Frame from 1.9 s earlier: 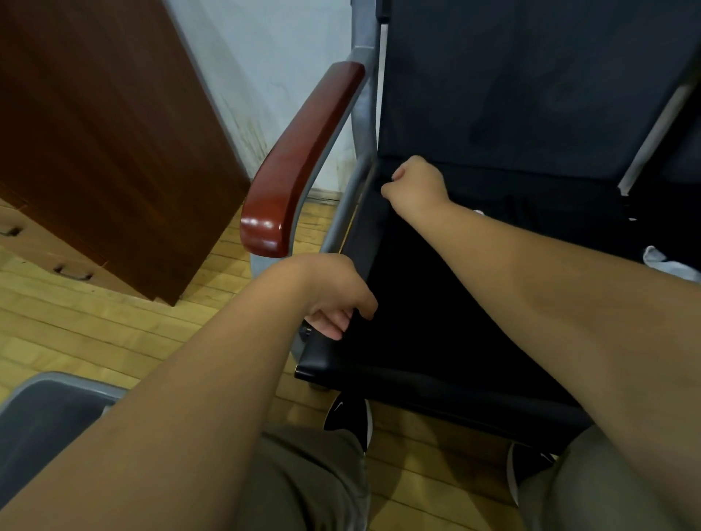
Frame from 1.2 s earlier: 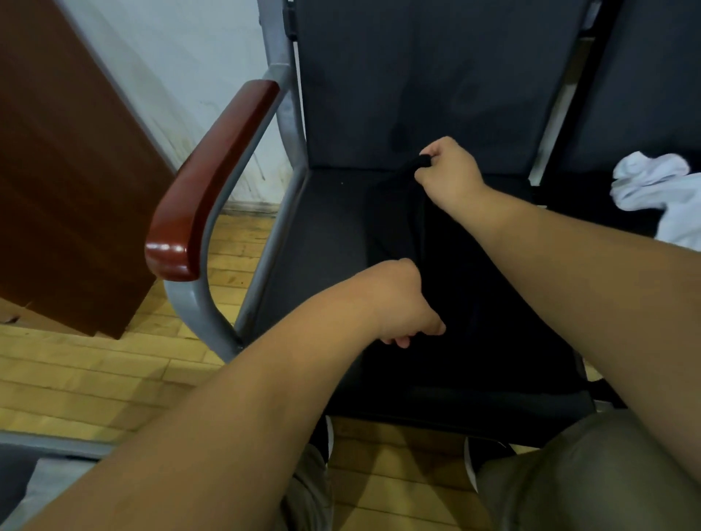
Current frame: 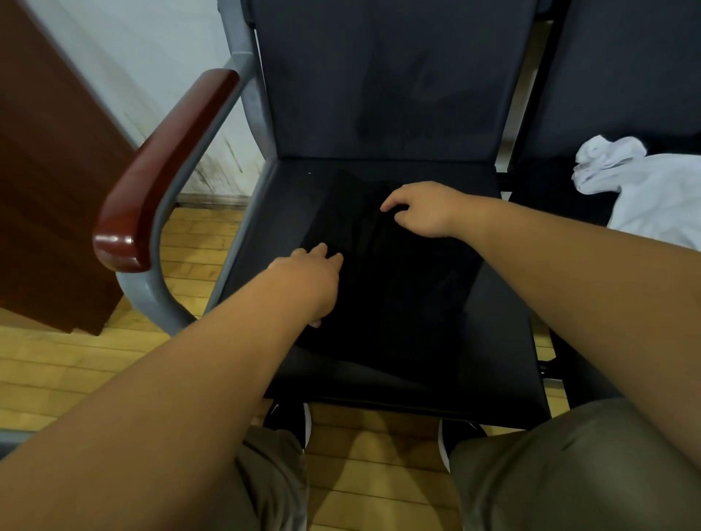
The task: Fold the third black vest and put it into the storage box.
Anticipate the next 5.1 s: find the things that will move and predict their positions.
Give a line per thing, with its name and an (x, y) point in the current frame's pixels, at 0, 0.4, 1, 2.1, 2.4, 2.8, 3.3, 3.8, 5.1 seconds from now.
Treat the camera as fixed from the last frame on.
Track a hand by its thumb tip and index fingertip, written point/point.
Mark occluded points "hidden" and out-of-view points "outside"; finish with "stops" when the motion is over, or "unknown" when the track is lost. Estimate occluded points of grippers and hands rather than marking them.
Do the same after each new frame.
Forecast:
black vest: (389, 279) (377, 257) (378, 265) (332, 264) (328, 268) (318, 278) (348, 288) (363, 312) (359, 264)
left hand: (310, 325)/(337, 254) (442, 328)/(424, 319) (440, 339)/(432, 336) (272, 292)/(278, 294) (270, 298)/(268, 297) (285, 310)/(267, 314) (321, 361)/(311, 364) (324, 310)/(341, 312) (330, 245)/(309, 244)
right hand: (400, 213)/(381, 207) (474, 219)/(477, 208) (477, 212)/(491, 223) (353, 165)/(348, 158) (351, 180)/(333, 178) (337, 266)/(348, 279) (378, 351)/(401, 335) (400, 298)/(392, 292) (366, 230)/(396, 204)

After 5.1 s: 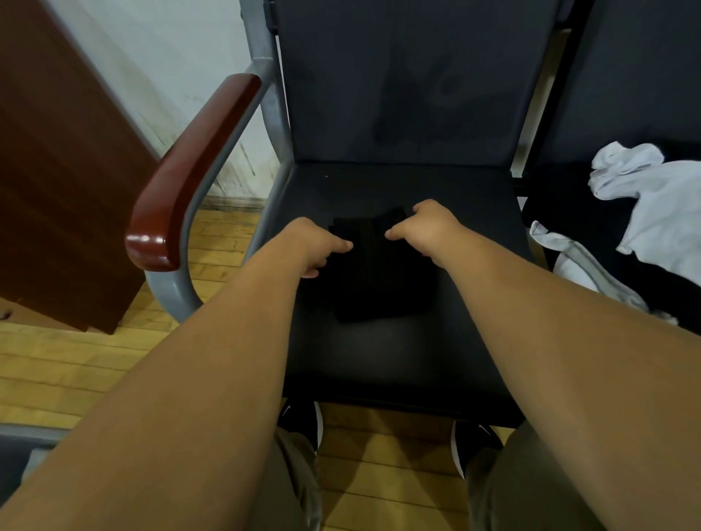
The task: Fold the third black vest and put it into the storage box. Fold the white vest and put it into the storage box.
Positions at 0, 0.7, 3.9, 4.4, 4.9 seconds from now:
black vest: (378, 266) (385, 264) (47, 483) stops
left hand: (351, 247)/(329, 246) (374, 241)/(364, 233) outside (56, 424)/(80, 419) (383, 255)/(393, 264)
right hand: (386, 233)/(415, 207) (410, 237)/(409, 216) outside (93, 391)/(89, 408) (506, 241)/(480, 254)

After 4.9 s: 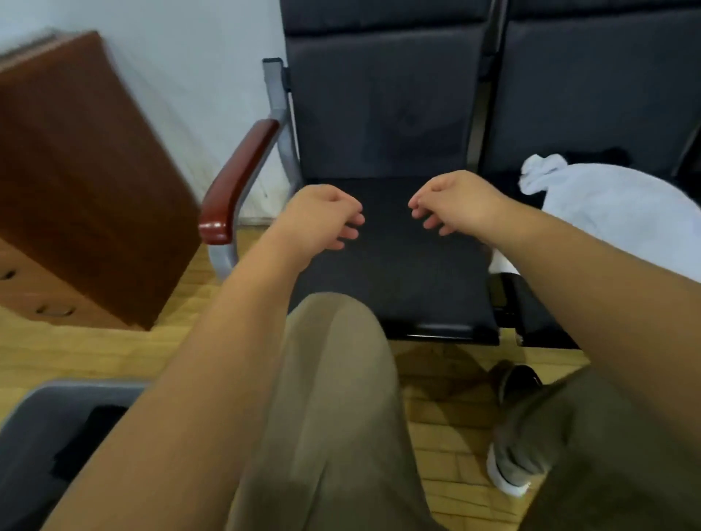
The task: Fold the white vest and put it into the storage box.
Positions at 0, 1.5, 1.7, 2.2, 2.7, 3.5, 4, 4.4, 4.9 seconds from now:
white vest: (619, 214) (647, 202) (656, 242) (570, 245) (581, 225) (592, 229) (470, 196) (434, 244) (433, 303)
left hand: (355, 204)/(361, 210) (541, 250)/(547, 254) (569, 249)/(566, 248) (528, 223)/(526, 227) (441, 210)/(436, 199) (439, 202)/(440, 204) (330, 143)/(340, 145) (304, 159)/(305, 160) (169, 18)/(188, 68)
right hand: (422, 197)/(410, 207) (619, 232)/(628, 237) (609, 198)/(599, 198) (550, 174)/(537, 159) (431, 260)/(441, 222) (480, 215)/(473, 228) (570, 241)/(559, 254) (503, 226)/(492, 238) (550, 65)/(517, 89)

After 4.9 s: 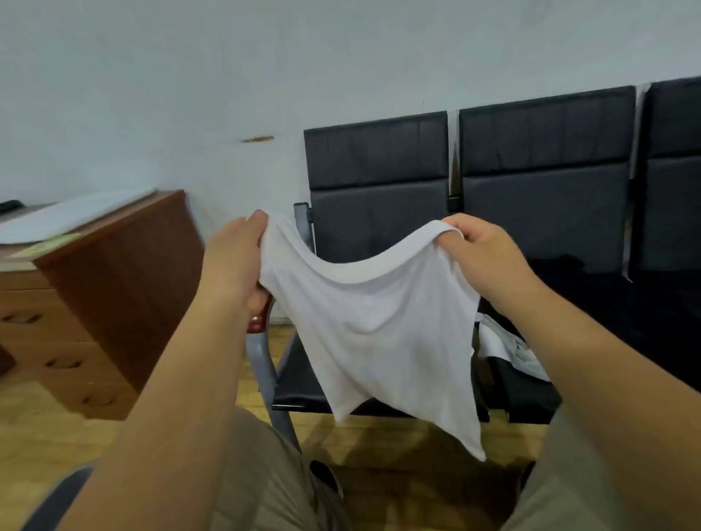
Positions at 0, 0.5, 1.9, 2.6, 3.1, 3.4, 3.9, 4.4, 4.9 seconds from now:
white vest: (378, 328) (322, 286) (378, 331) (384, 358) (387, 362) (386, 359) (386, 359) (381, 358) (382, 353)
left hand: (269, 214)/(273, 232) (162, 136)/(182, 152) (295, 248)/(296, 250) (321, 277)/(321, 285) (329, 288)/(326, 281) (338, 289)/(335, 291) (356, 336)/(351, 341) (322, 393)/(325, 369) (318, 396)/(311, 392)
right hand: (442, 227)/(430, 237) (485, 109)/(501, 158) (454, 239)/(446, 244) (439, 276)/(437, 280) (432, 283)/(430, 279) (423, 289)/(422, 295) (420, 338)/(425, 335) (428, 391)/(428, 374) (440, 389)/(451, 401)

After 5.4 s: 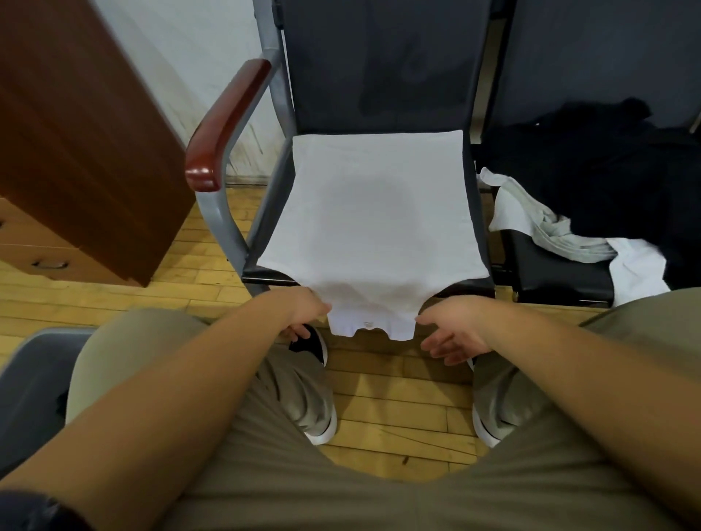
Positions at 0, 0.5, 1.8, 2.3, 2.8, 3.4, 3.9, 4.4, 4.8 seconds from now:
white vest: (375, 224) (375, 224) (375, 227) (379, 181) (384, 183) (380, 176) (380, 176) (376, 178) (373, 178)
left hand: (328, 302)/(316, 306) (316, 319)/(320, 304) (331, 260)/(325, 258) (333, 155)/(334, 162) (347, 143)/(346, 153) (339, 124)/(343, 145) (311, 205)/(303, 200) (293, 199)/(283, 199) (283, 223)/(274, 221)
right hand: (419, 322)/(431, 330) (411, 323)/(410, 322) (414, 278)/(415, 278) (414, 155)/(417, 154) (407, 144)/(405, 149) (411, 140)/(407, 156) (432, 199)/(438, 196) (451, 190)/(463, 193) (452, 222)/(462, 212)

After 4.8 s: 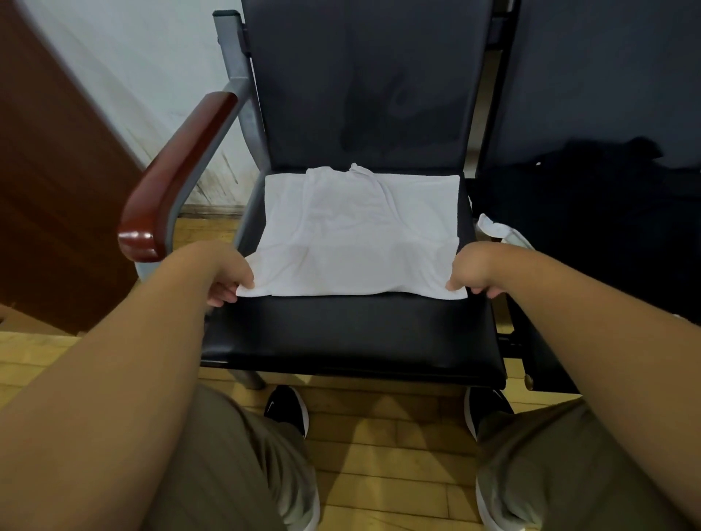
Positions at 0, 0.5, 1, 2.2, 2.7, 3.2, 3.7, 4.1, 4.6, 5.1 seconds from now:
white vest: (356, 235) (353, 275) (369, 271) (373, 280) (355, 281) (355, 281) (356, 288) (375, 283) (397, 281) (393, 277)
left hand: (249, 291)/(239, 287) (243, 324)/(227, 311) (338, 244)/(330, 246) (349, 229)/(344, 228) (285, 240)/(276, 242) (241, 307)/(225, 300) (250, 314)/(242, 313) (286, 299)/(283, 286) (364, 315)/(351, 305) (353, 295)/(343, 302)
right hand: (450, 289)/(461, 272) (463, 323)/(478, 319) (409, 240)/(418, 248) (389, 216)/(400, 203) (372, 214)/(369, 219) (277, 227)/(277, 234) (257, 223)/(264, 222) (291, 186)/(299, 189) (365, 202)/(356, 203) (379, 202)/(376, 205)

